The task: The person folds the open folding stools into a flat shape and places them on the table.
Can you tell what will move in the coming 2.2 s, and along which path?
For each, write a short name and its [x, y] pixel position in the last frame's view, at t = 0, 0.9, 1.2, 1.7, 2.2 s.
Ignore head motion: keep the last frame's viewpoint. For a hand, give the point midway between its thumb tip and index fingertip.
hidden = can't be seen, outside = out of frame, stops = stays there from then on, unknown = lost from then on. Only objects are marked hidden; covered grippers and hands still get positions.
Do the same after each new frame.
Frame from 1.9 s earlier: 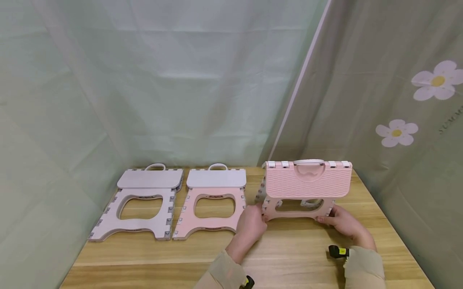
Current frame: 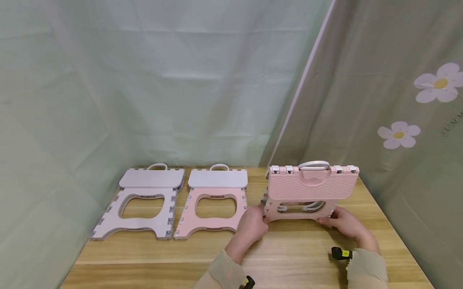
pink folding stool: [310, 191] [310, 192] [310, 192] [299, 189] [297, 194]
right hand: [311, 216] [315, 214] [314, 212] [317, 213] [323, 222]

